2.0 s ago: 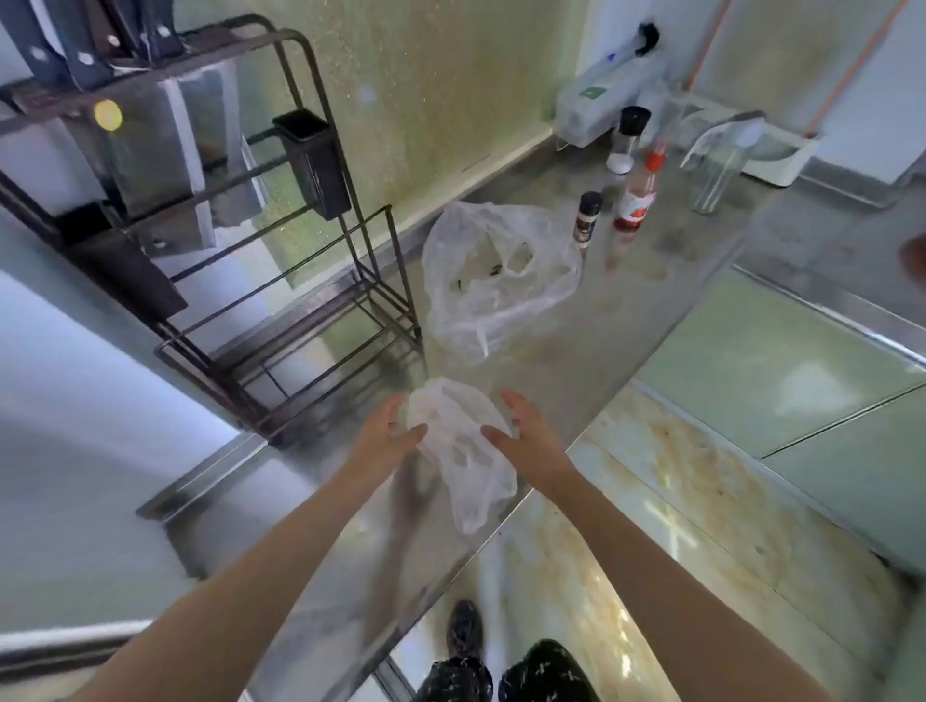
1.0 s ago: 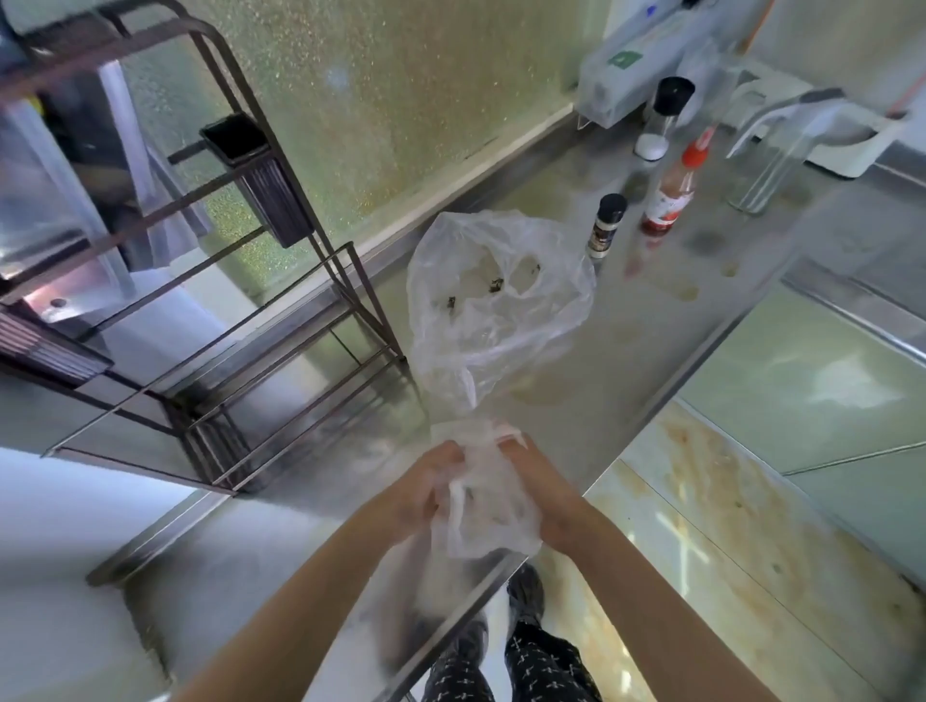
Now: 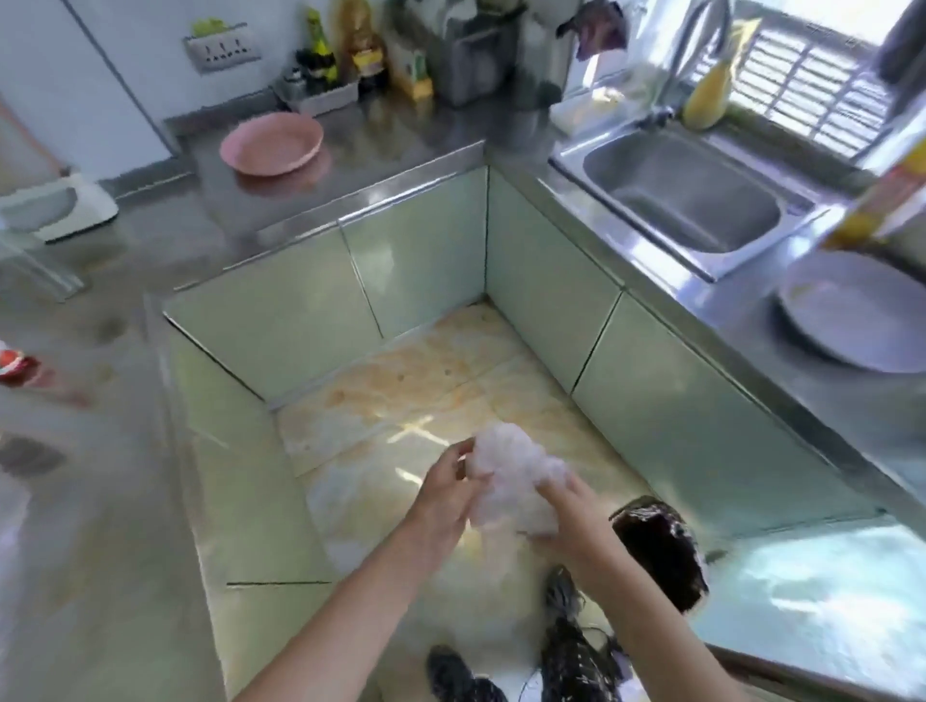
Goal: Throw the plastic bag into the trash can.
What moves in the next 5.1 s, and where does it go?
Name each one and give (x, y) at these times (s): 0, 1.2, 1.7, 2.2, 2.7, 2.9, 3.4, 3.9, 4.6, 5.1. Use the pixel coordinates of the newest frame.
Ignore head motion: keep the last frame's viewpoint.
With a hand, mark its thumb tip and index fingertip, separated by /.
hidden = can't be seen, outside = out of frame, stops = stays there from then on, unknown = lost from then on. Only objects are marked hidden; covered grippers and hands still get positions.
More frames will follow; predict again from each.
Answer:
small white plastic bag: (511, 481) (642, 553) (634, 546) stops
large translucent plastic bag: (9, 543) (9, 543) (9, 543) (9, 543) (9, 543) (9, 543) outside outside (169, 433) (539, 402)
left hand: (493, 480)/(491, 448) (639, 468)/(635, 455) (489, 334)/(472, 325) (97, 412)/(64, 403) outside outside outside outside (140, 375)/(153, 374) (545, 366)/(547, 355)
right hand: (524, 478)/(514, 465) (684, 502)/(693, 493) (513, 330)/(510, 305) (162, 350)/(154, 327) outside outside outside outside (174, 392)/(174, 382) (538, 388)/(549, 361)

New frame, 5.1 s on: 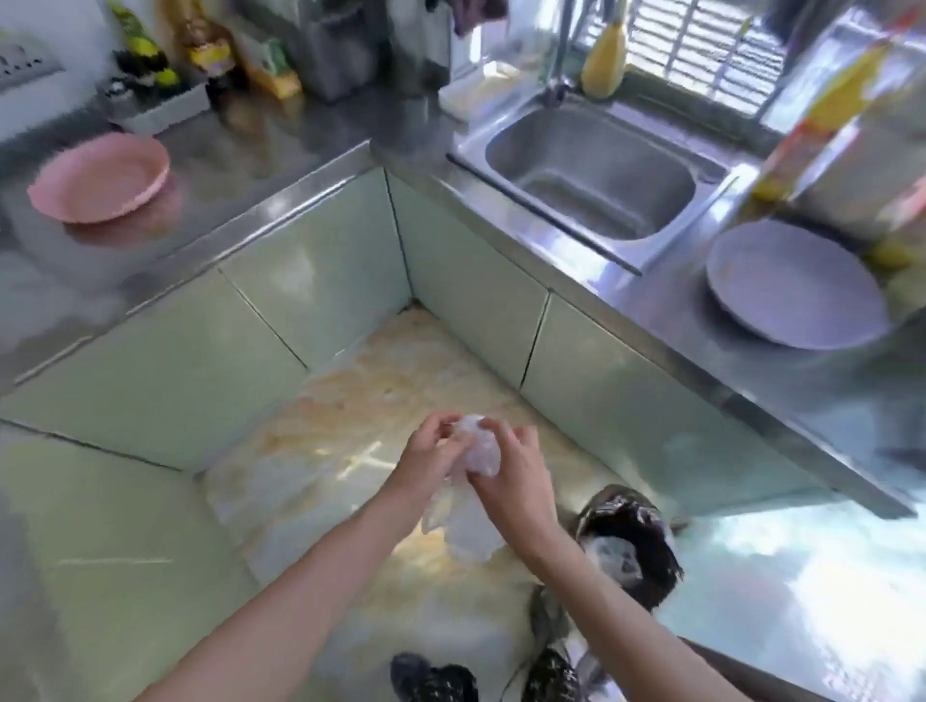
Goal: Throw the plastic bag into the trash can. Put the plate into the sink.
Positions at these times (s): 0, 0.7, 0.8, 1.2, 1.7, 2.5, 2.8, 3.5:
large translucent plastic bag: (470, 485) (624, 572) (618, 577) (615, 548) stops
left hand: (472, 434)/(471, 421) (595, 504)/(594, 491) (588, 510)/(586, 498) (599, 495)/(596, 482) (558, 412)/(548, 388) (262, 332)/(251, 317) (139, 310)/(130, 308) (103, 242)/(95, 248)
right hand: (468, 462)/(476, 421) (644, 547)/(656, 539) (629, 550)/(657, 546) (651, 527)/(662, 517) (618, 409)/(614, 384) (334, 288)/(332, 262) (223, 261)/(227, 241) (150, 175)/(148, 174)

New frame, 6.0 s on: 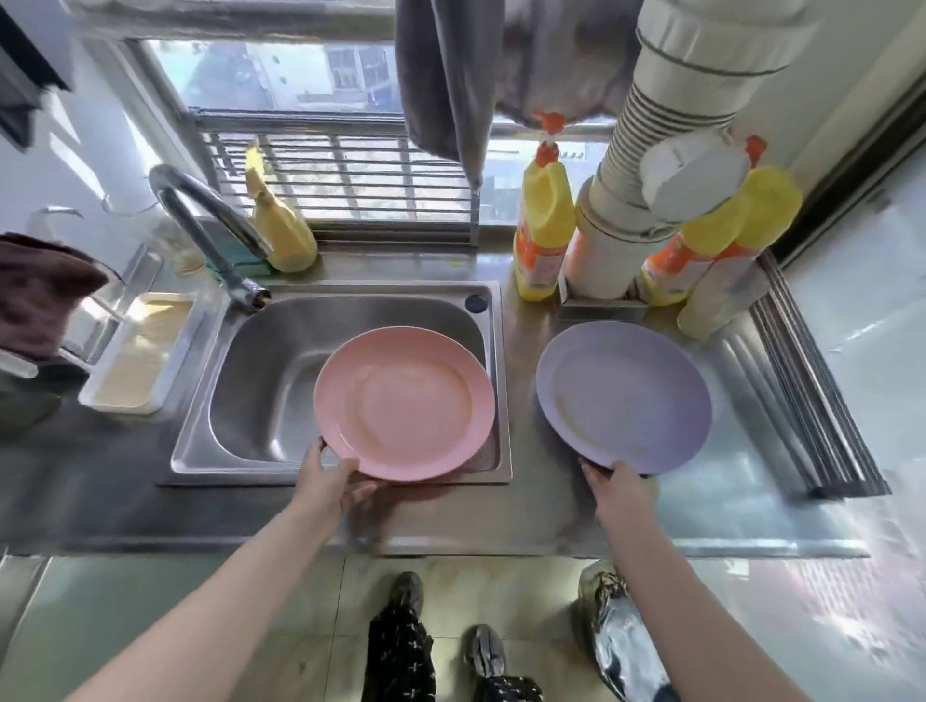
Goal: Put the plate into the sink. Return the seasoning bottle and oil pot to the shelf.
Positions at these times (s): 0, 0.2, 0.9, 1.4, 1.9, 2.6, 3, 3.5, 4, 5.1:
pink plate: (404, 402) (378, 387) (356, 395) (351, 450) (351, 450) hidden hidden hidden hidden hidden
purple plate: (624, 397) (582, 377) (440, 327) (364, 378) (360, 412) (340, 404) stops
left hand: (356, 463)/(336, 433) (338, 449)/(324, 420) (317, 419)/(320, 405) (287, 388)/(283, 381) (287, 416)/(286, 408) (275, 377)/(272, 363) (119, 460)/(99, 445) outside unknown
right hand: (608, 465)/(618, 458) (585, 457)/(601, 438) (476, 386)/(479, 365) (425, 391)/(419, 379) (405, 412)/(411, 414) (335, 362)/(349, 347) (198, 396)/(203, 374) outside outside unknown

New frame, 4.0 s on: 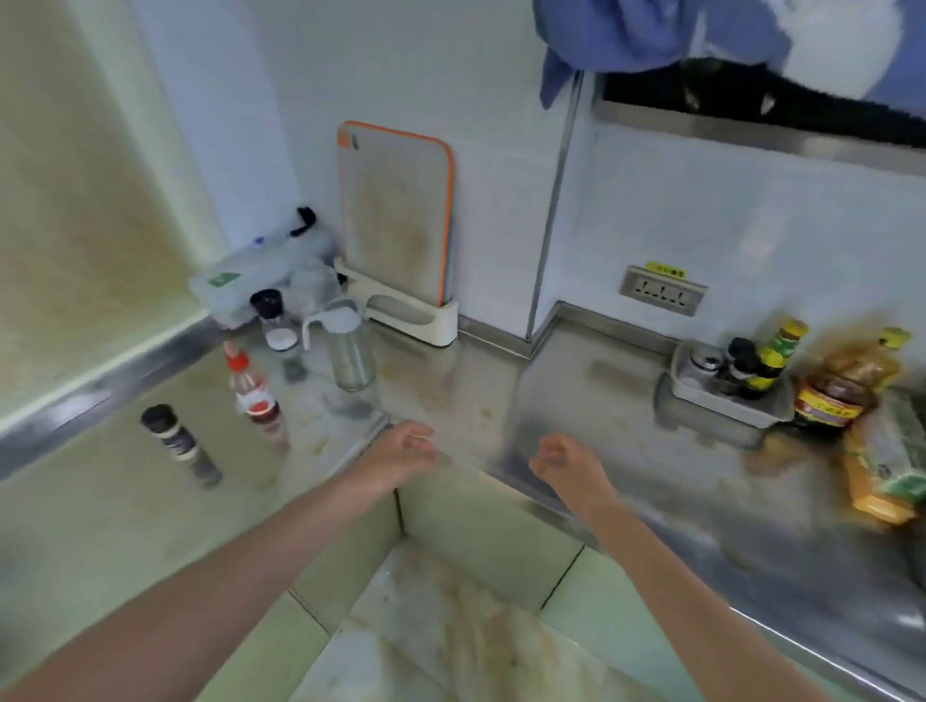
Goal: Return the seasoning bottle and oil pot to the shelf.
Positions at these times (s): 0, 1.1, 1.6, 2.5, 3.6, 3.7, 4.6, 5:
glass oil pot with white lid: (346, 347) (351, 356) (354, 342) (454, 361) (888, 492) (890, 497) outside outside
red-capped sauce bottle: (252, 389) (252, 389) (254, 383) (363, 346) (750, 400) (750, 415) (753, 438) (753, 438)
left hand: (443, 462)/(432, 438) (332, 327)/(314, 329) (265, 356)/(231, 357) (376, 344)/(366, 327) (773, 413)/(759, 404) (768, 428)/(756, 419) outside outside
right hand: (534, 465)/(538, 449) (356, 358)/(358, 352) (332, 324)/(329, 344) (452, 334)/(454, 351) outside outside outside outside

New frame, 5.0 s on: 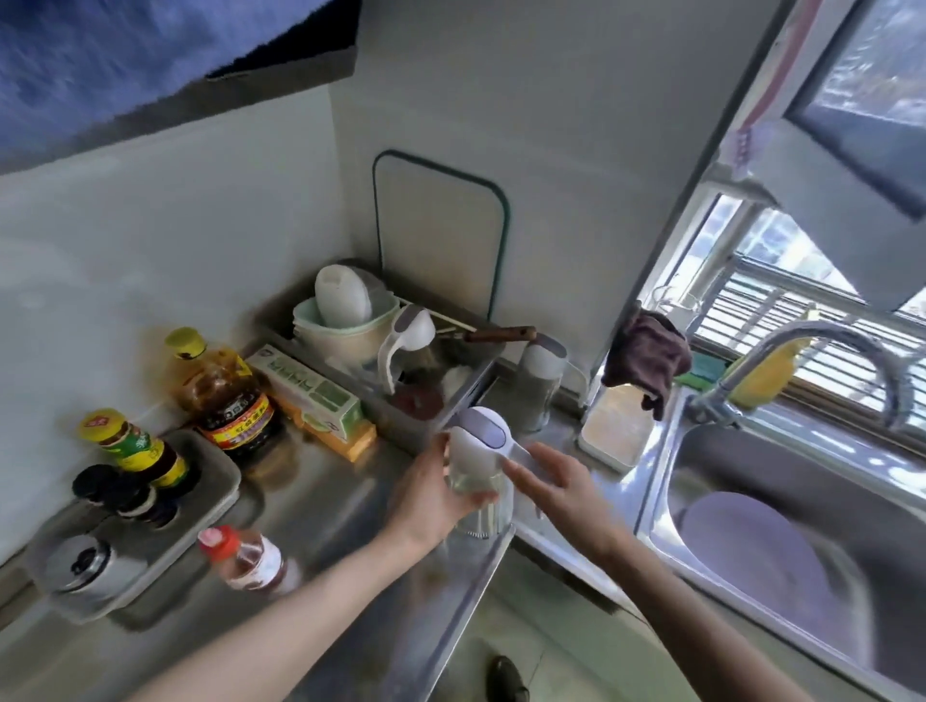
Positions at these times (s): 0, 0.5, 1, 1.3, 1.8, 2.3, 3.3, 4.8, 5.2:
glass oil pot with white lid: (479, 469) (530, 420) (520, 419) (515, 417) (521, 418) (511, 421) (486, 441) stops
red-capped sauce bottle: (249, 560) (249, 560) (249, 560) (249, 560) (249, 560) (249, 560) (239, 551) (182, 482) (182, 482)
left hand: (503, 495)/(468, 439) (552, 440)/(511, 406) (537, 442)/(492, 403) (531, 439)/(490, 400) (497, 458)/(475, 440) (381, 565)/(373, 567) (176, 653)/(142, 626) outside unknown
right hand: (499, 459)/(515, 485) (569, 416)/(568, 401) (559, 424)/(556, 409) (553, 421)/(550, 407) (528, 419)/(530, 384) (499, 412)/(526, 381) (223, 584)/(235, 537) (98, 672)/(96, 640) outside

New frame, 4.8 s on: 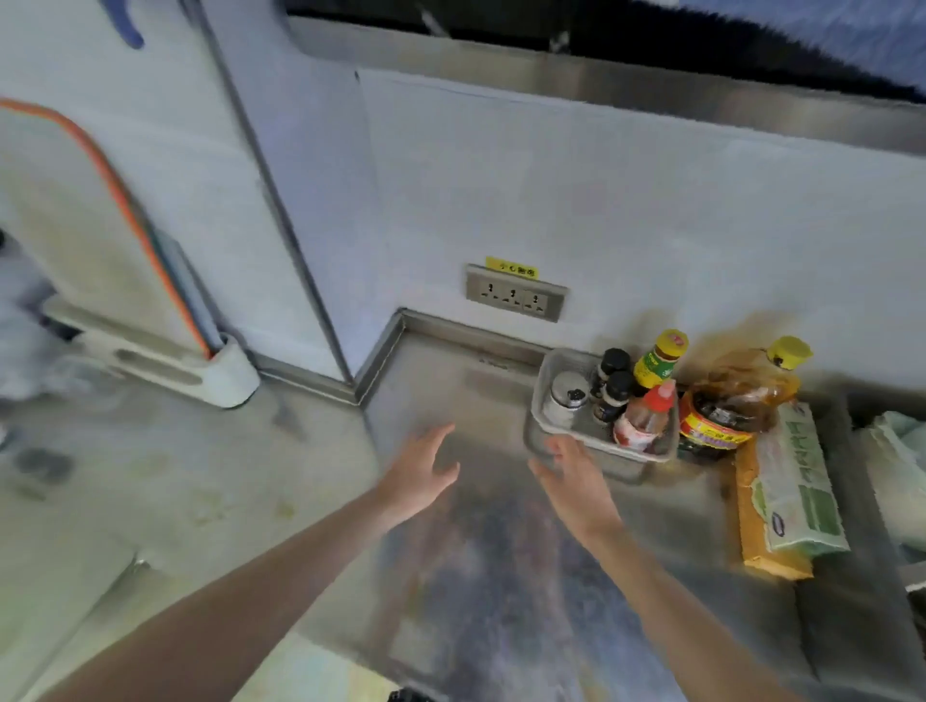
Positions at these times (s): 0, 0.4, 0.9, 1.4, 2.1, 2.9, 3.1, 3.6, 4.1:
small black-capped spice jar: hidden outside outside outside outside outside (115, 449) (444, 426) (602, 399)
salt grinder with black top: hidden outside outside outside outside (111, 448) (250, 474) (570, 485) (669, 487)
left hand: (458, 464)/(450, 422) (127, 637)/(102, 595) outside outside outside (21, 446)/(0, 426) (156, 447)/(149, 424) (469, 437)/(455, 405) (605, 417)/(604, 393)
right hand: (533, 457)/(542, 440) (290, 530)/(291, 497) outside outside outside (56, 465)/(83, 410) (201, 484)/(237, 430) (543, 485)/(579, 447) (649, 482)/(687, 451)

